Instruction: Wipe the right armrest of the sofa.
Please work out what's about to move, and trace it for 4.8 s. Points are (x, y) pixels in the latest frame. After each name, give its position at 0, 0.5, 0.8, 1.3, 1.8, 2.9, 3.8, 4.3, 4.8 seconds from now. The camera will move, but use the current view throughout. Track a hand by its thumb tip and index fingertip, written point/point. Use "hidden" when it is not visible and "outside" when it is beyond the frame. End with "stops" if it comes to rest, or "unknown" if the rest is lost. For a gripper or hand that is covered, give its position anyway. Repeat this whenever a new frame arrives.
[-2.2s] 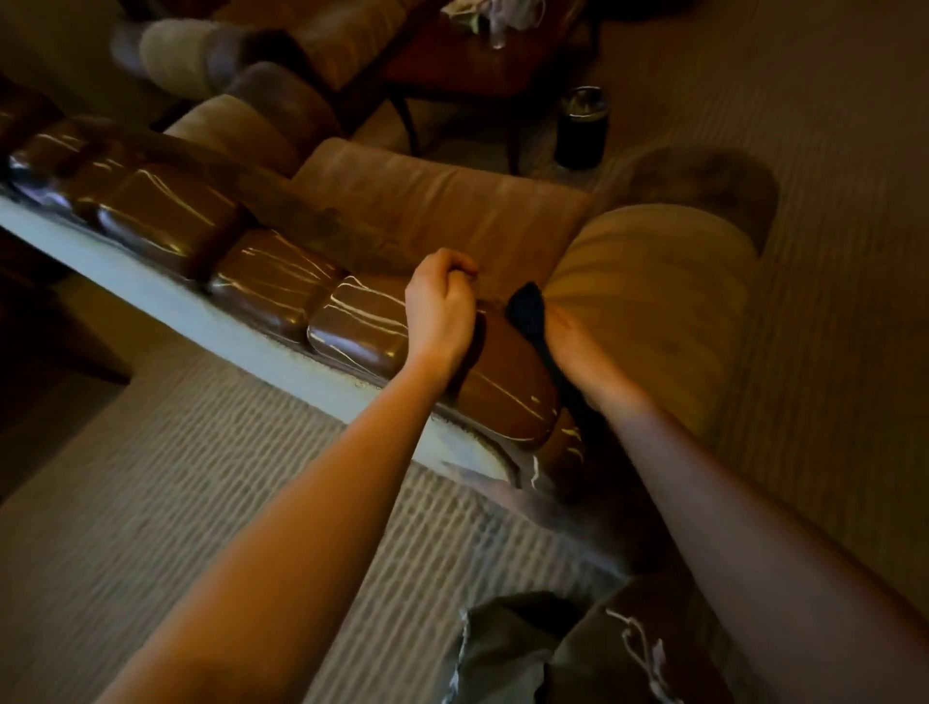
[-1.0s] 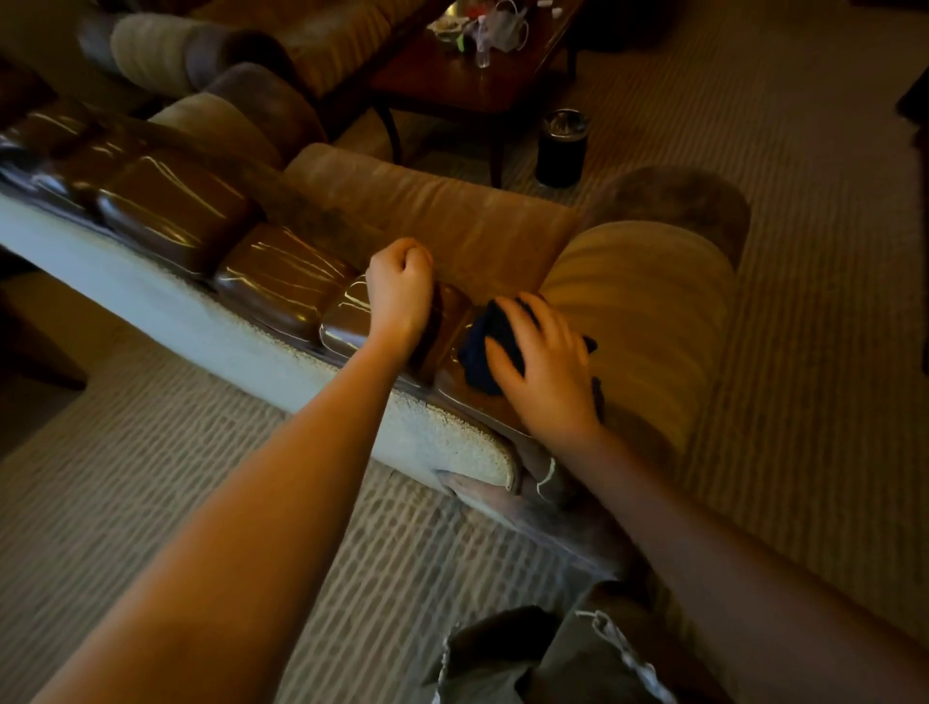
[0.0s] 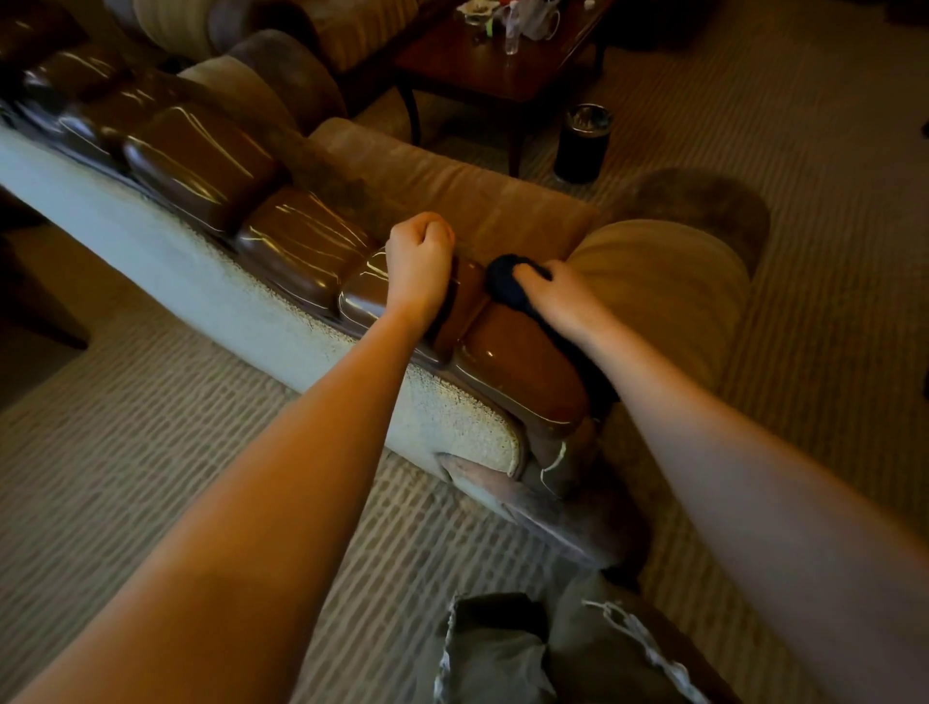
dark blue cloth: (517, 287) (513, 339) (527, 348) (525, 351) (561, 381) (621, 410) (583, 384) (596, 421) (589, 418)
left hand: (437, 240)/(449, 252) (436, 239)/(452, 254) (439, 238)/(452, 254) (437, 239)/(450, 255) (444, 239)/(461, 256) (595, 332)/(563, 319) (594, 331)/(563, 318) (596, 327)/(565, 324) (587, 333)/(561, 334)
right hand: (509, 265)/(521, 289) (484, 399)/(500, 327) (450, 395)/(472, 316) (455, 390)/(461, 317) (519, 419)/(559, 349) (593, 388)/(584, 360) (610, 339)/(591, 325) (587, 408)/(615, 396) (623, 391)/(620, 373)

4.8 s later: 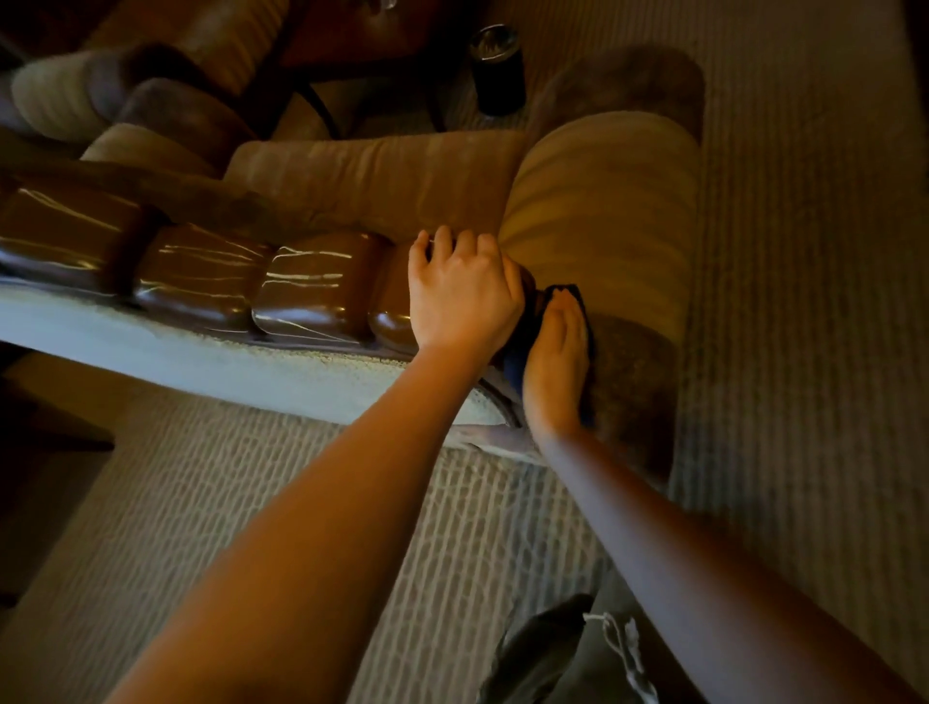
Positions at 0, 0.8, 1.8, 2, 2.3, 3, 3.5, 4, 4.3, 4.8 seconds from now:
dark blue cloth: (537, 341) (522, 325) (492, 356) (431, 330) (449, 324) (482, 352) (520, 413) (562, 438) (552, 429) (545, 409)
left hand: (495, 258)/(478, 268) (426, 287)/(419, 263) (395, 385)/(394, 374) (412, 390)/(402, 355) (404, 410)/(402, 377) (438, 396)/(425, 365) (484, 416)/(471, 390) (487, 429)/(471, 397) (518, 406)/(484, 382) (513, 396)/(489, 371)
right hand: (557, 302)/(555, 286) (500, 331)/(510, 292) (473, 392)/(461, 388) (455, 337)/(428, 324) (467, 358)/(437, 344) (493, 389)/(470, 373) (510, 423)/(489, 404) (531, 409)/(511, 396) (571, 374)/(567, 324) (579, 336)/(577, 293)

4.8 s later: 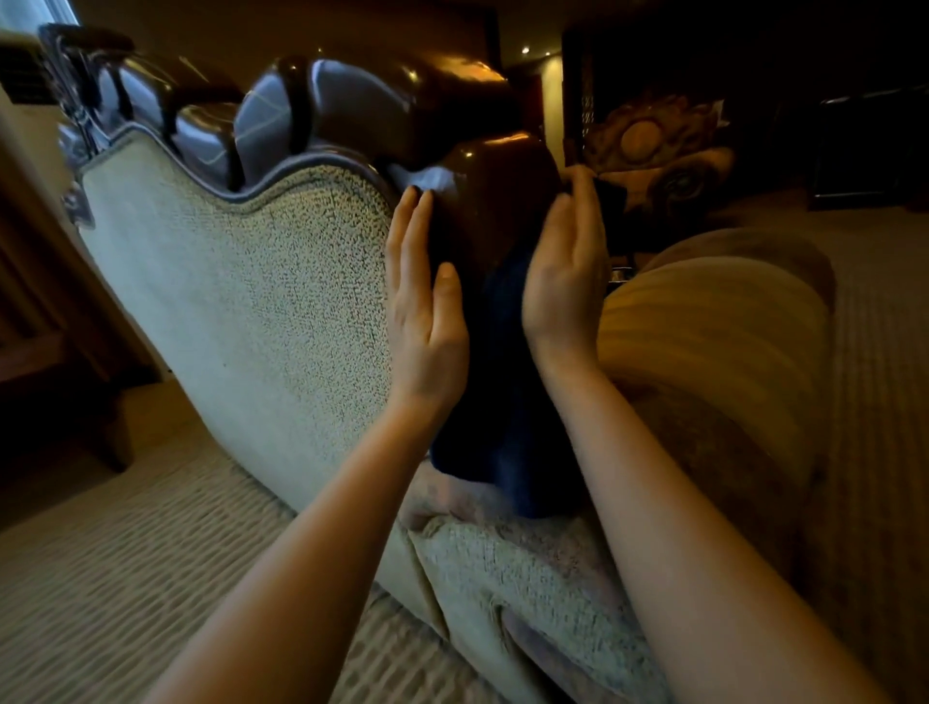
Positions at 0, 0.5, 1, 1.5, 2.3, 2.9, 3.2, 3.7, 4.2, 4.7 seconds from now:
dark blue cloth: (508, 385) (511, 339) (535, 441) (540, 425) (577, 282) (575, 362) (562, 245) (557, 475) (541, 479) (502, 476)
left hand: (446, 268)/(422, 204) (437, 270)/(419, 204) (458, 260)/(427, 206) (458, 262)/(423, 206) (458, 263)/(423, 208) (458, 262)/(423, 205) (460, 261)/(426, 207) (452, 305)/(436, 242) (513, 503)/(499, 471) (460, 504)/(474, 475)
right hand: (568, 201)/(582, 168) (529, 124)/(542, 86) (586, 245)/(580, 227) (610, 224)/(585, 216) (573, 53)/(513, 93) (586, 156)/(557, 169) (520, 39)/(484, 85) (602, 356)/(590, 373) (567, 407)/(571, 419) (507, 465)/(524, 454)

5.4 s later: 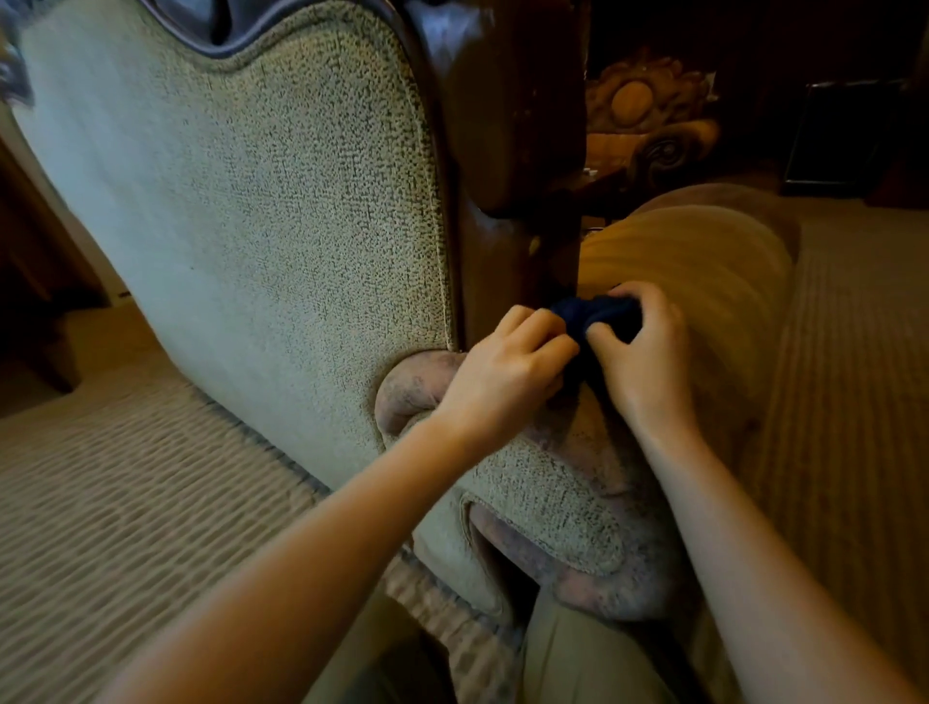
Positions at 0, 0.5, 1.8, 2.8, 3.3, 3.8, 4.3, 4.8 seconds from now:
dark blue cloth: (588, 331) (489, 170) (561, 107) (642, 97) (586, 109) (547, 117) outside outside
left hand: (555, 354)/(559, 346) (429, 174)/(440, 149) outside outside outside outside outside outside
right hand: (590, 325)/(605, 292) (500, 191)/(515, 139) (630, 37)/(614, 69) (633, 78)/(621, 124) unknown

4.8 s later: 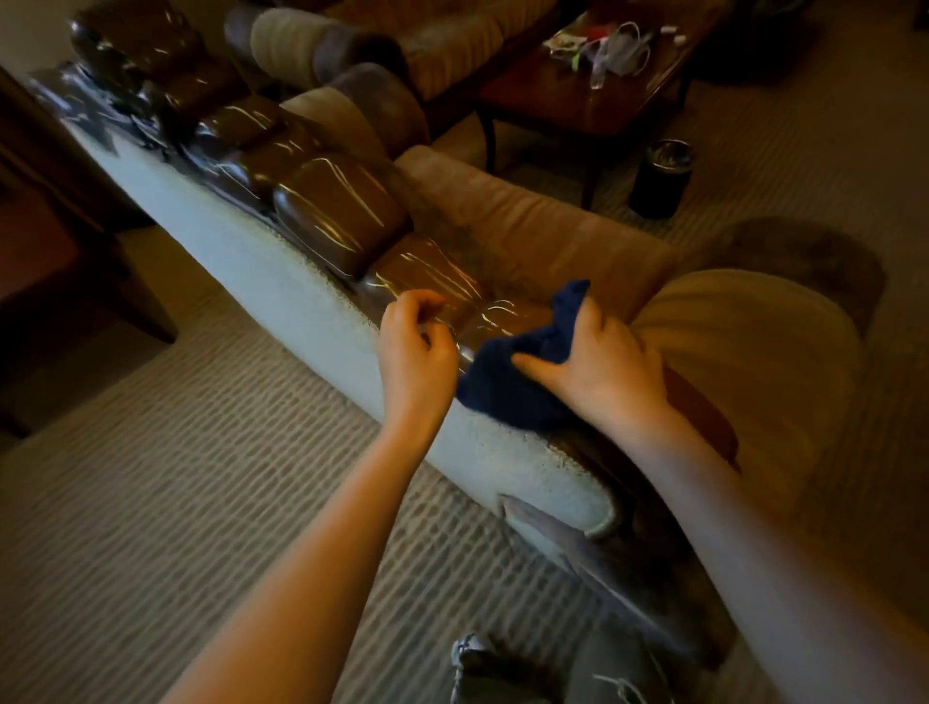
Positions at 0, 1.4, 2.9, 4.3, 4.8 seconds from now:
dark blue cloth: (525, 370) (520, 311) (646, 351) (509, 381) (596, 414)
left hand: (432, 324)/(443, 299) (506, 324)/(497, 309) (631, 321)/(636, 329) (465, 337)/(446, 342) (620, 458)/(587, 406)
right hand: (515, 358)/(582, 312) (500, 292)/(497, 293) (636, 336)/(634, 347) (501, 401)/(466, 339) (577, 320)/(557, 303)

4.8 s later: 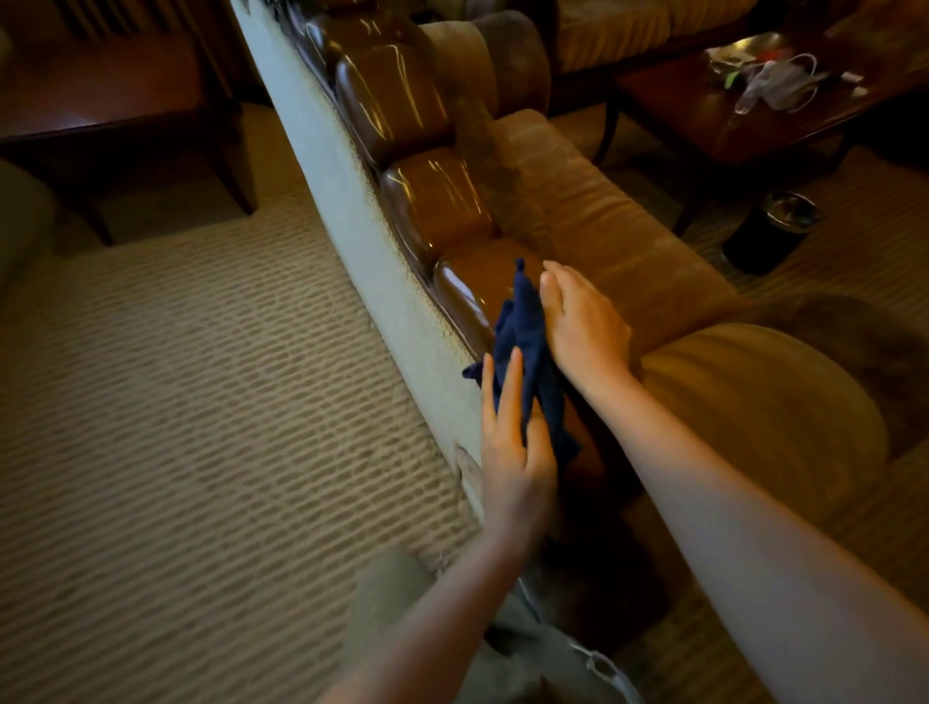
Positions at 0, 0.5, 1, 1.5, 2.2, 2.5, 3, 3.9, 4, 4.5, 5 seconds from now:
dark blue cloth: (525, 356) (501, 339) (445, 268) (422, 258) (380, 164) (416, 171) (420, 146) (494, 224) (496, 236) (442, 112) (409, 72)
left hand: (530, 403)/(521, 344) (507, 361)/(491, 321) (439, 257)/(422, 238) (435, 264)/(403, 257) (375, 186)/(374, 180) (417, 182)/(434, 184) (373, 147)/(352, 130) (397, 161)/(353, 132) (399, 161)/(354, 131) (315, 82)/(322, 57) outside
right hand: (551, 268)/(547, 253) (553, 267)/(547, 258) (558, 235)/(547, 256) (521, 215)/(517, 240) (521, 208)/(523, 223) (422, 183)/(421, 164) (400, 173)/(426, 126) (490, 185)/(484, 214) (498, 198)/(497, 223) (443, 64)/(447, 72) (404, 36)/(420, 43)

